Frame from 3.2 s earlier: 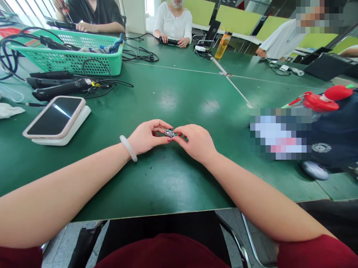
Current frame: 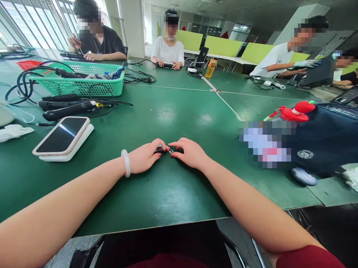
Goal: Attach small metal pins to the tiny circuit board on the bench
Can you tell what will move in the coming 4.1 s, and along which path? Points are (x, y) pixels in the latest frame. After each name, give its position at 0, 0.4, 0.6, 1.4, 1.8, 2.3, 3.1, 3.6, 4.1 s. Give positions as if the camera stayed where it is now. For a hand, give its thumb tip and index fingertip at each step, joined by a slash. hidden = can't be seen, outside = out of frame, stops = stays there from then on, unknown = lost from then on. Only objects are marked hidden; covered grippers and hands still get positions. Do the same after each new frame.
small metal pin piece: (171, 151) (168, 156) (168, 155) (168, 155) (168, 155) (168, 155) (168, 155) (168, 155) (165, 155)
left hand: (160, 153)/(164, 150) (161, 149)/(163, 148) (160, 146)/(164, 148) (165, 154)/(164, 145) (166, 156)/(166, 146) (167, 157)/(164, 148) (168, 156)/(164, 146) (165, 150)/(166, 145) (164, 149)/(166, 148)
right hand: (171, 154)/(168, 147) (173, 152)/(172, 155) (174, 148)/(169, 147) (170, 150)/(168, 149) (169, 152)/(169, 148) (168, 150)/(169, 144) (166, 149)/(166, 140) (168, 148)/(166, 141) (168, 154)/(168, 155)

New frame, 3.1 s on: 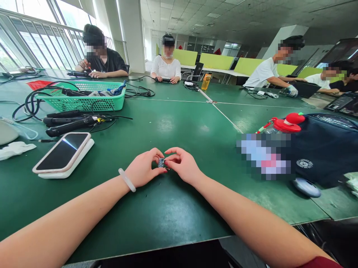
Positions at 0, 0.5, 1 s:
left hand: (167, 169)/(163, 159) (164, 164)/(165, 159) (163, 163)/(165, 161)
right hand: (165, 162)/(165, 154) (166, 162)/(165, 155) (167, 167)/(167, 168)

